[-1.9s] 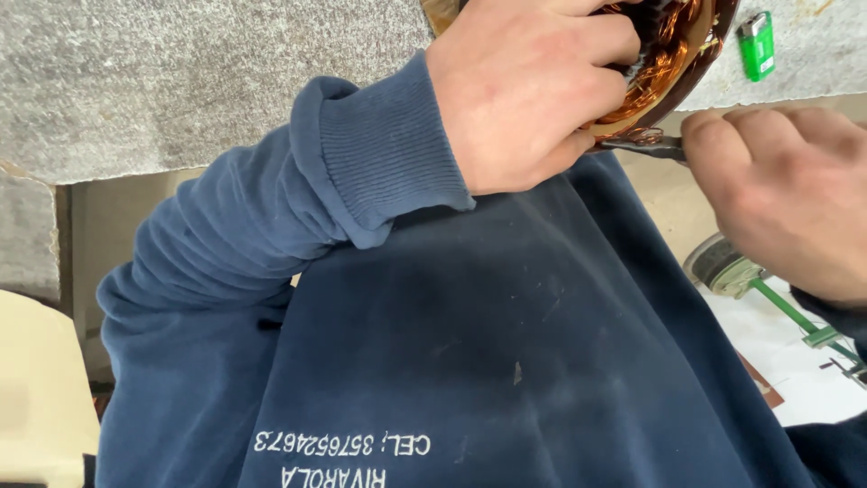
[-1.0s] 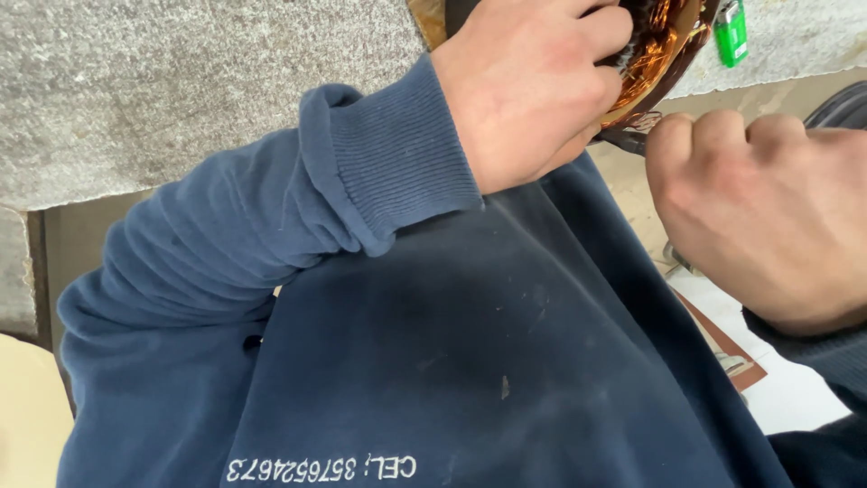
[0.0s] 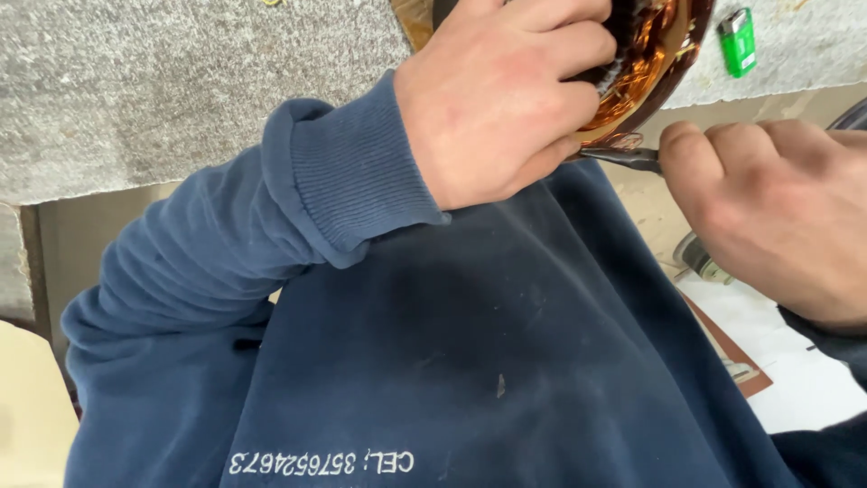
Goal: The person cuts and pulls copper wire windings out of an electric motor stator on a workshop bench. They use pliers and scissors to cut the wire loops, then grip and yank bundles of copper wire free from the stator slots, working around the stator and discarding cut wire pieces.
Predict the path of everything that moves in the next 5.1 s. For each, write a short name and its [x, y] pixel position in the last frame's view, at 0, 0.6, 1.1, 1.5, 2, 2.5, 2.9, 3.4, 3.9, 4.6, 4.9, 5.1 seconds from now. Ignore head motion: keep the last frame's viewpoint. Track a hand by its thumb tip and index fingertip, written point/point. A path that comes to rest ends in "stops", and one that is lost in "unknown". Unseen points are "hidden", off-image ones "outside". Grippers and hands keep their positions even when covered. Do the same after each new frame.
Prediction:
motor stator with copper windings: [596, 41] [606, 43] [609, 33] [591, 18] [564, 46] [564, 46] [558, 46] [583, 54] [604, 59] [589, 43] stops
needle-nose pliers: [645, 160] [641, 156] [650, 141] [644, 232] [566, 222] [636, 93] [622, 91] outside [793, 155] [696, 174] [716, 154] [721, 148]
left hand: [559, 134]/[568, 112] [580, 125]/[579, 107] [575, 119]/[572, 104] [554, 145]/[571, 113] [514, 234]/[559, 214] [369, 15]/outside outside [440, 141]/[409, 39] [517, 170]/[547, 140] [580, 161]/[574, 106] [585, 155]/[581, 125] [580, 144]/[574, 127]
right hand: [709, 165]/[696, 133] [705, 176]/[716, 185] [676, 139]/[676, 117] [665, 221]/[653, 197] [570, 225]/[558, 195] [597, 120]/[607, 102] [595, 96]/[580, 90] [693, 15]/outside [749, 156]/[730, 140] [701, 173]/[697, 147] [716, 154]/[715, 129] [729, 146]/[729, 118]

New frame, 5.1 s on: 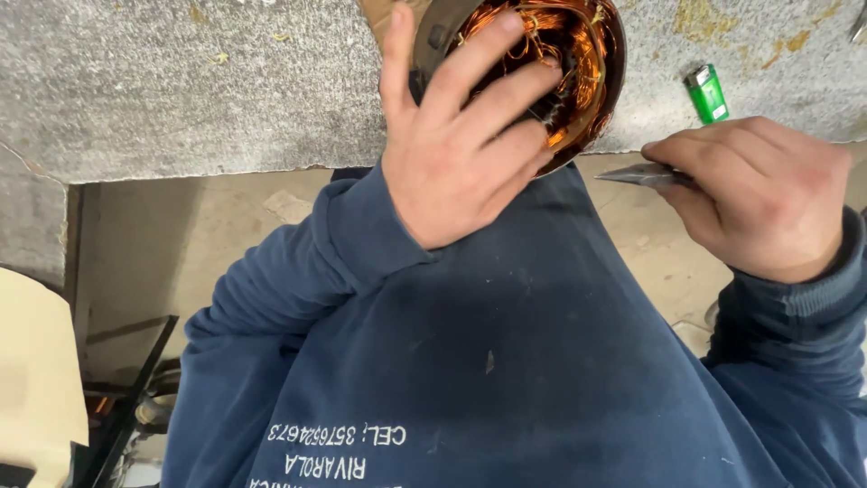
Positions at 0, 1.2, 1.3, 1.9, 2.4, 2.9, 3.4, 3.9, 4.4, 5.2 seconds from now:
motor stator with copper windings: [522, 70] [524, 68] [525, 65] [525, 63] [530, 55] [536, 50] [540, 42] [517, 22] [496, 15] [527, 51]
needle-nose pliers: [658, 175] [599, 154] [597, 152] [598, 151] [596, 158] [589, 147] [586, 184] [669, 202] [596, 147] [588, 131]
pale tie string scrap: hidden hidden hidden hidden [530, 164] [524, 157] [527, 197] hidden hidden hidden
left hand: [524, 161]/[516, 145] [488, 164]/[507, 150] [488, 168]/[507, 151] [490, 151]/[506, 152] [498, 153]/[513, 149] [501, 158]/[516, 152] [512, 176]/[524, 152] [362, 122]/[354, 93] [420, 132]/[454, 92] [486, 156]/[495, 118]
right hand: [669, 175]/[660, 146] [668, 155]/[650, 144] [669, 154]/[654, 145] [648, 158]/[647, 137] [633, 176]/[649, 149] [602, 167]/[616, 141] [591, 197]/[601, 169] [665, 219]/[647, 183] [633, 160]/[664, 134] [621, 141]/[671, 107]

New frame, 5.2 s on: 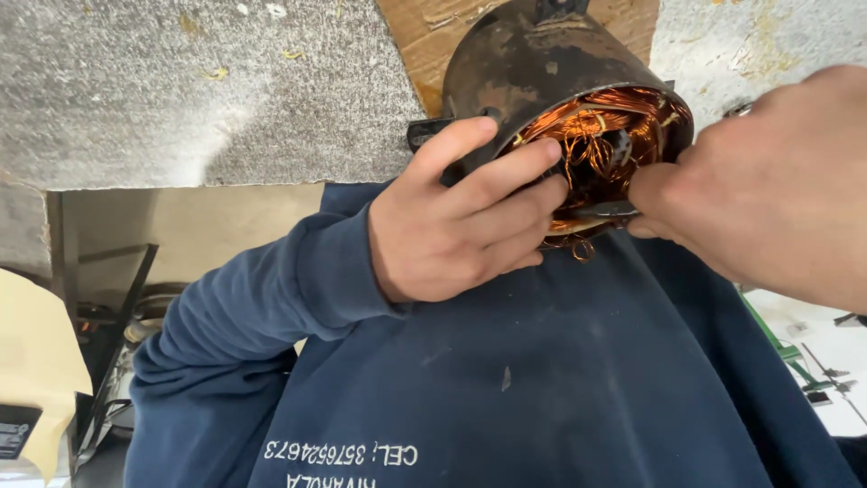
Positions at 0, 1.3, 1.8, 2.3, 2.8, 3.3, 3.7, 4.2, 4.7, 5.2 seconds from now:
motor stator with copper windings: [569, 125] [568, 134] [562, 133] [558, 131] [557, 131] [568, 154] [543, 181] stops
needle-nose pliers: [616, 209] [625, 221] [623, 219] [624, 221] [665, 239] [743, 318] [638, 257] [544, 282] [479, 276] [535, 257]
pale tie string scrap: hidden hidden hidden hidden [581, 251] [731, 333] [603, 250] hidden hidden hidden
left hand: [510, 236]/[526, 202] [512, 240]/[528, 220] [507, 243]/[523, 228] [507, 237]/[520, 227] [514, 250]/[522, 232] [515, 249]/[539, 225] [483, 250]/[522, 222] [526, 355]/[532, 350] [288, 216]/[292, 211] [54, 135]/[65, 51]
right hand: [649, 230]/[708, 207] [634, 255]/[651, 216] [635, 252]/[650, 216] [639, 243]/[656, 224] [695, 248]/[700, 235] [757, 332]/[712, 303] [642, 274]/[626, 257] [544, 294]/[549, 279] [482, 292]/[476, 281] [506, 249]/[524, 246]

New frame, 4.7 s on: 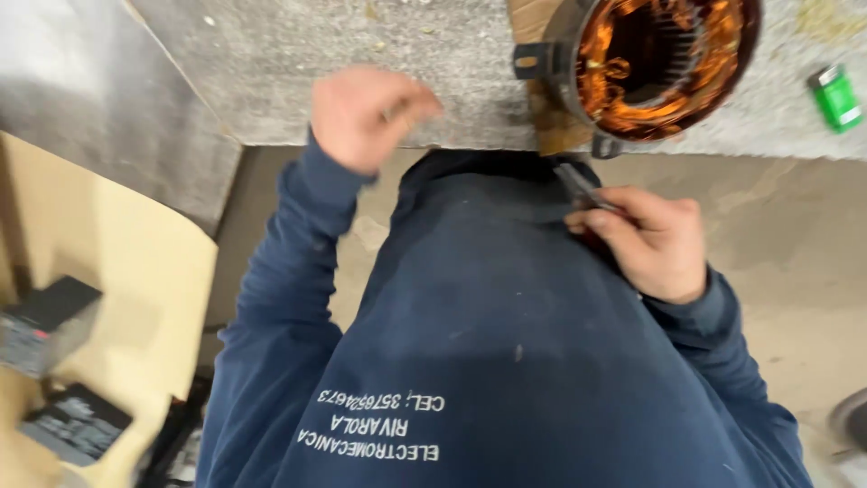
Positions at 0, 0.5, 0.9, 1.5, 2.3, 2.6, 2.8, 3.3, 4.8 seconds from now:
motor stator with copper windings: [653, 54] [653, 54] [652, 50] [712, 43] outside [791, 5] [789, 8] [785, 5] [762, 17]
needle-nose pliers: [589, 197] [645, 202] [650, 150] [781, 54] [784, 191] [825, 145] [792, 150] [757, 154] [733, 167]
brown cardboard sheet: [545, 88] [545, 88] [552, 7] [551, 18] stops
left hand: [432, 110]/[437, 102] outside outside [612, 138]/[592, 47] [687, 153]/[715, 112] [683, 170]/[706, 114] [688, 170]/[703, 119] [689, 165]/[714, 116] [679, 167]/[709, 108]
right hand: [593, 214]/[585, 205] [613, 196]/[632, 194] [616, 164]/[624, 158] [734, 98]/[717, 73] [747, 207]/[757, 176] [803, 171]/[810, 139] [789, 172]/[785, 132] [808, 174]/[783, 133] [721, 181]/[720, 151]

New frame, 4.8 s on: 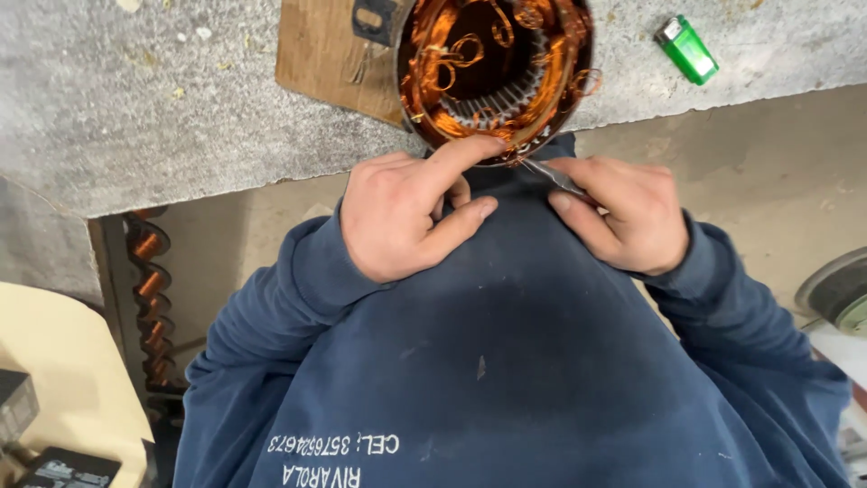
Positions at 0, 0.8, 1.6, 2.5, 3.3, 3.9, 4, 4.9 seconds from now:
motor stator with copper windings: [494, 68] [498, 62] [481, 66] [495, 56] [480, 48] [488, 78] stops
needle-nose pliers: [562, 180] [601, 153] [568, 147] [579, 135] [580, 183] [579, 209] [553, 230] [582, 152]
left hand: [488, 208]/[497, 148] [505, 124]/[495, 117] [485, 150]/[491, 119] [511, 129]/[537, 107] [491, 143]/[509, 130] [509, 239]/[546, 205] [514, 266]/[530, 224] [403, 169]/[401, 131]
right hand: [555, 196]/[547, 166] [640, 144]/[608, 121] [609, 130]/[588, 89] [621, 95]/[600, 89] [604, 117]/[587, 116] [591, 190]/[583, 168] [574, 204]/[559, 183] [641, 149]/[608, 111]

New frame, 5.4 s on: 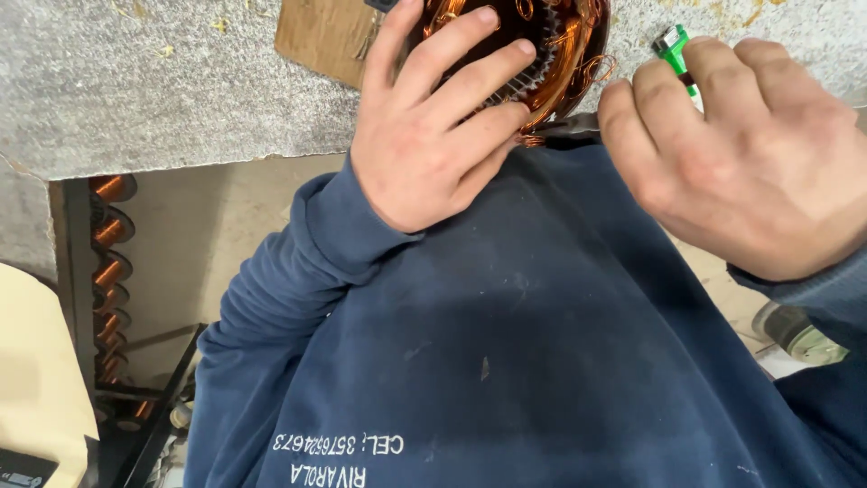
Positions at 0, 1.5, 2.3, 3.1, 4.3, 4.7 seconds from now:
motor stator with copper windings: [508, 47] [495, 39] [510, 46] [505, 65] [519, 53] [515, 53]
needle-nose pliers: [585, 126] [597, 135] [535, 208] [598, 128] [602, 115] [592, 121]
left hand: [489, 143]/[505, 114] [496, 109]/[504, 111] [488, 236]/[511, 209] [497, 173]/[512, 117] [496, 121]/[504, 105] [497, 122]/[504, 103]
right hand: [643, 111]/[630, 67] [615, 101]/[611, 84] [533, 210]/[513, 186] [667, 115]/[628, 85] [670, 122]/[651, 102] [669, 127]/[656, 119]

